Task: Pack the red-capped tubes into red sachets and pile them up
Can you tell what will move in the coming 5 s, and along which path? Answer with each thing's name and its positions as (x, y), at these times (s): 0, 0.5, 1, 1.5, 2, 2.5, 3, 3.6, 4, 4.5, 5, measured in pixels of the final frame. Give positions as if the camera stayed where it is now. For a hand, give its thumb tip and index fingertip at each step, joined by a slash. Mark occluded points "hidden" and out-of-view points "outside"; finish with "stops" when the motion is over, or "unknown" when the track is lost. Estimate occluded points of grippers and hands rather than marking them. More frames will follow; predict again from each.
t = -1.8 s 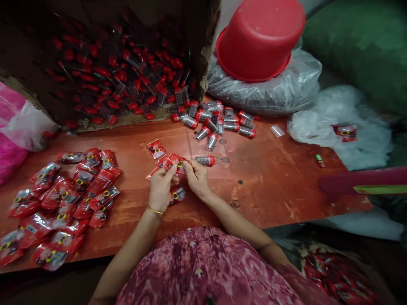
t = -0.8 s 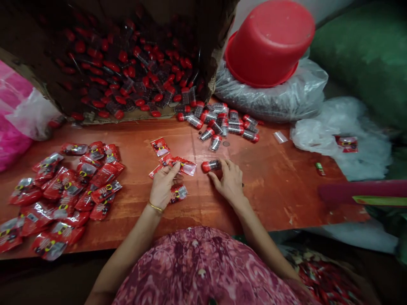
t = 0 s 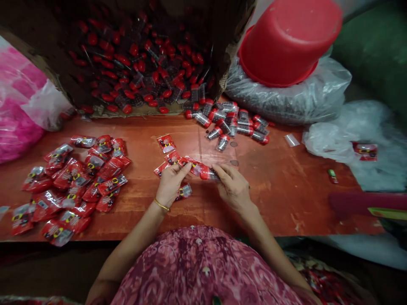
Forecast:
red printed sachet: (191, 166) (190, 160) (181, 164) (172, 160) (173, 161) (172, 162) (156, 159) (141, 156) stops
red-capped clear tube: (209, 174) (203, 172) (195, 174) (186, 167) (188, 172) hidden hidden hidden hidden hidden hidden
red printed sachet: hidden hidden hidden hidden hidden hidden (193, 165) (191, 163) (185, 159) (191, 163) (193, 162)
red-capped clear tube: (223, 143) (223, 143) (223, 143) (223, 143) (223, 143) (223, 143) (221, 144) (227, 156) (227, 156) (227, 156) (227, 153)
left hand: (193, 163)/(191, 170) (200, 165)/(196, 162) (196, 163)/(193, 165) (182, 153)/(182, 157) (186, 160)/(186, 162) (183, 165)/(185, 167) (135, 159)/(141, 156) (142, 169)/(151, 167) (186, 162)/(185, 163) (194, 163)/(193, 167) (192, 157)/(189, 161)
right hand: (219, 177)/(209, 165) (206, 180)/(206, 162) (197, 178)/(194, 161) (185, 173)/(184, 156) (184, 179)/(188, 159) (177, 173)/(183, 170) (217, 147)/(218, 140) (195, 164)/(194, 163) (192, 164)/(192, 156) (199, 161)/(197, 171) (218, 154)/(220, 155)

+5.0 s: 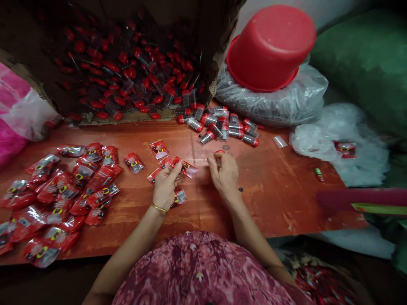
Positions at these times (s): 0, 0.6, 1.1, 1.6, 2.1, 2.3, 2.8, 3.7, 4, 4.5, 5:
red printed sachet: (186, 168) (180, 165) (185, 171) (179, 164) (175, 159) (175, 158) (173, 161) (178, 159) (187, 160) (202, 169) (201, 169)
red-capped clear tube: (219, 158) (219, 162) (202, 185) (193, 175) (187, 174) (184, 173) (181, 176) (191, 171) (194, 170) hidden hidden
left hand: (185, 164)/(183, 167) (176, 160)/(177, 165) (183, 168)/(182, 170) (189, 169)/(185, 167) (186, 165)/(190, 167) (180, 165)/(186, 174) (182, 166)/(185, 169) (189, 168)/(192, 176) (194, 169)/(194, 165) (202, 175)/(206, 171) (200, 175)/(203, 174)
right hand: (210, 159)/(213, 160) (219, 166)/(218, 161) (208, 183)/(203, 181) (199, 174)/(195, 171) unknown

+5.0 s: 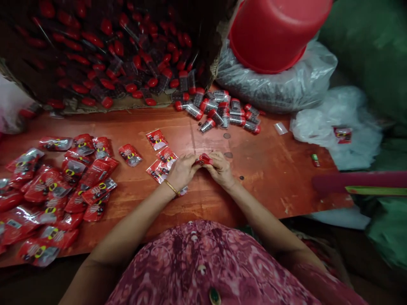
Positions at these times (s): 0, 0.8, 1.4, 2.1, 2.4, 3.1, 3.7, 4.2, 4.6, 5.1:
red printed sachet: (203, 159) (196, 157) (202, 165) (209, 162) (211, 164) (207, 165) (197, 142) (220, 164) (205, 155) (202, 158)
red-capped clear tube: hidden (200, 168) (209, 177) (216, 173) (220, 176) (215, 177) (211, 186) (214, 185) (223, 178) (216, 176)
left hand: (202, 165)/(205, 164) (195, 150)/(194, 163) (203, 155)/(195, 173) (206, 156)/(204, 167) (212, 153)/(206, 165) (197, 150)/(196, 163) (196, 131)/(205, 140) (222, 149)/(223, 157) (207, 145)/(204, 154) (204, 150)/(202, 155)
right hand: (204, 165)/(200, 164) (202, 171)/(201, 172) (210, 180)/(209, 182) (217, 177)/(215, 176) (224, 177)/(222, 180) (208, 181)/(211, 172) (204, 191)/(206, 178) (204, 191)/(208, 185) (221, 184)/(219, 177) (216, 186)/(216, 166)

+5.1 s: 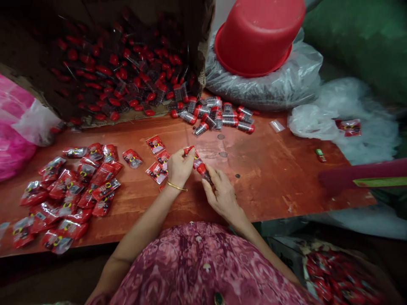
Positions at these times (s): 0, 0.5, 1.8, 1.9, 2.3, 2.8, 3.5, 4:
red printed sachet: (193, 157) (194, 157) (204, 151) (207, 156) (206, 159) (207, 156) (209, 156) (206, 157)
red-capped clear tube: (204, 172) (206, 172) (201, 175) (203, 175) (206, 176) (209, 173) (215, 173) (210, 173)
left hand: (193, 149)/(193, 155) (196, 150)/(193, 158) (204, 149)/(202, 157) (207, 152)/(204, 161) (209, 157)/(206, 166) (212, 161)/(208, 167) (205, 159)/(207, 166) (214, 164)/(208, 167)
right hand: (205, 182)/(204, 163) (202, 177)/(202, 163) (207, 175)/(199, 177) (209, 174)/(200, 178) (211, 174)/(204, 176) (215, 172)/(206, 171) (220, 169)/(215, 160) (216, 172)/(212, 161)

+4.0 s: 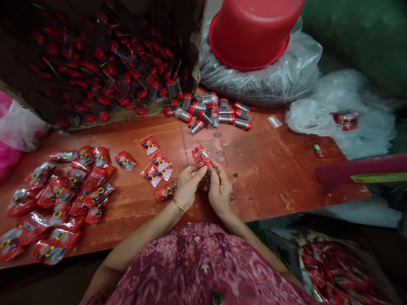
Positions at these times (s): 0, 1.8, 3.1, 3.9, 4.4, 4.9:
red printed sachet: (202, 158) (194, 161) (204, 171) (203, 170) (196, 163) (192, 160)
red-capped clear tube: (207, 175) (198, 172) (225, 163) (211, 185) (225, 169) (233, 177)
left hand: (210, 167)/(204, 169) (192, 156)/(199, 165) (208, 171)/(208, 163) (205, 158)/(203, 177) (203, 163)/(198, 164) (197, 156)/(194, 164)
right hand: (212, 173)/(209, 162) (206, 170)/(204, 164) (210, 166)/(216, 161) (211, 179)/(207, 179) (219, 170)/(220, 169) (237, 170)/(234, 174)

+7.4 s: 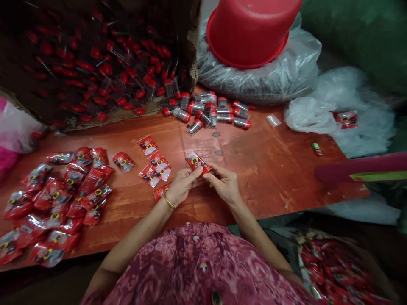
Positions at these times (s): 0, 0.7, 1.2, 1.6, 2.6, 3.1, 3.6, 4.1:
red printed sachet: (196, 163) (109, 182) (97, 183) stops
red printed sachet: (159, 163) (159, 163) (159, 163) (157, 161) (165, 157) (166, 164) (159, 157) (160, 161)
red-capped clear tube: (195, 126) (195, 126) (195, 126) (190, 129) (192, 151) (192, 151) (194, 149) (194, 156)
left hand: (204, 169)/(207, 173) (122, 174)/(125, 179) (96, 175)/(68, 175) (157, 163)/(157, 159) (162, 157)/(164, 151) (171, 164)/(174, 168) (162, 155)/(162, 158) (158, 154)/(161, 160)
right hand: (202, 174)/(200, 164) (195, 173)/(193, 170) (195, 167)/(191, 167) (187, 137)/(187, 127) (170, 155)/(167, 158) (173, 161)/(175, 172) (182, 149)/(186, 160) (196, 160)/(195, 158)

